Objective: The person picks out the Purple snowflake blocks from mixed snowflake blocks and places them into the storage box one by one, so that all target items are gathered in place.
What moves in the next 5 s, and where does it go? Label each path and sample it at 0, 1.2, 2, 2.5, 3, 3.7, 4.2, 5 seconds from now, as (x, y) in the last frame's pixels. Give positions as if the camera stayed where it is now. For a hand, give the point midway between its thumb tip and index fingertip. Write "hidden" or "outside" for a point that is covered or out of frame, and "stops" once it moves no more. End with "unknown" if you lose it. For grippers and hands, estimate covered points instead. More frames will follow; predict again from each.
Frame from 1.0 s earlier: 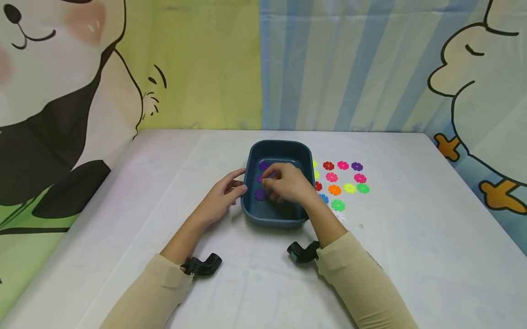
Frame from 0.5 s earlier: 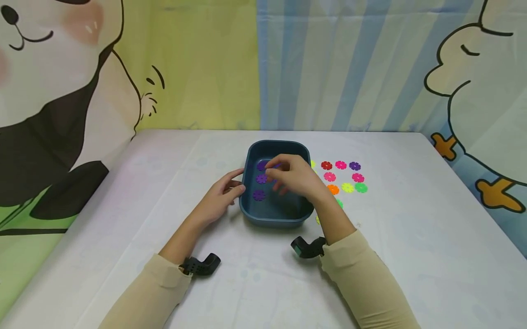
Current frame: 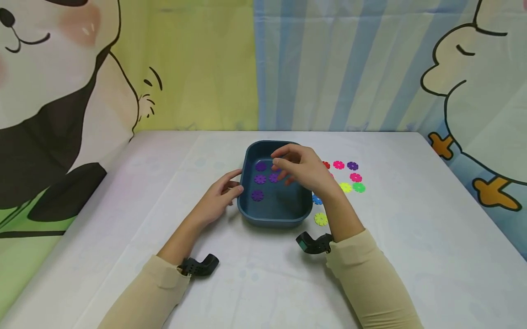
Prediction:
purple snowflake block: (352, 165) (352, 165) (352, 165) (352, 165) (352, 165) (352, 165) (351, 164) (349, 153)
right hand: (270, 160) (319, 134) (357, 140) (363, 150) (359, 159) (354, 166) (354, 164) (354, 150)

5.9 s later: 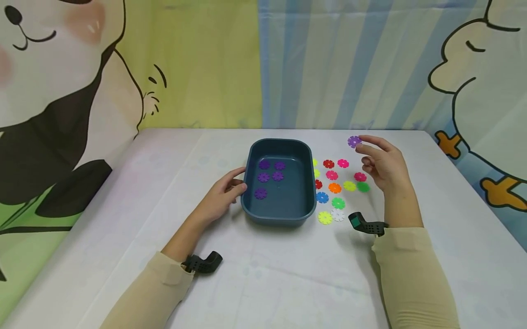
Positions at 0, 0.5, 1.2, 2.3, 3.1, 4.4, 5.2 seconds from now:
purple snowflake block: (354, 142) (352, 138) (339, 141) (321, 145) (305, 153) (274, 165) (272, 181)
right hand: (358, 139) (356, 135) (342, 138) (324, 142) (307, 151) (274, 163) (269, 179)

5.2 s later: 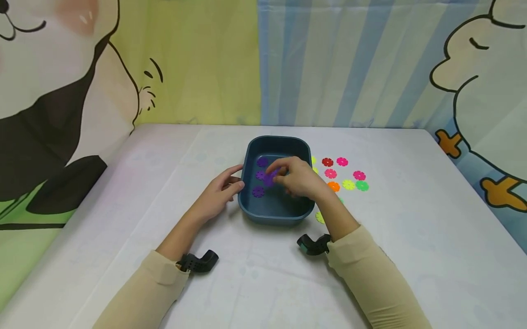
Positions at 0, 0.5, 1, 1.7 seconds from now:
purple snowflake block: (270, 180) (272, 189) stops

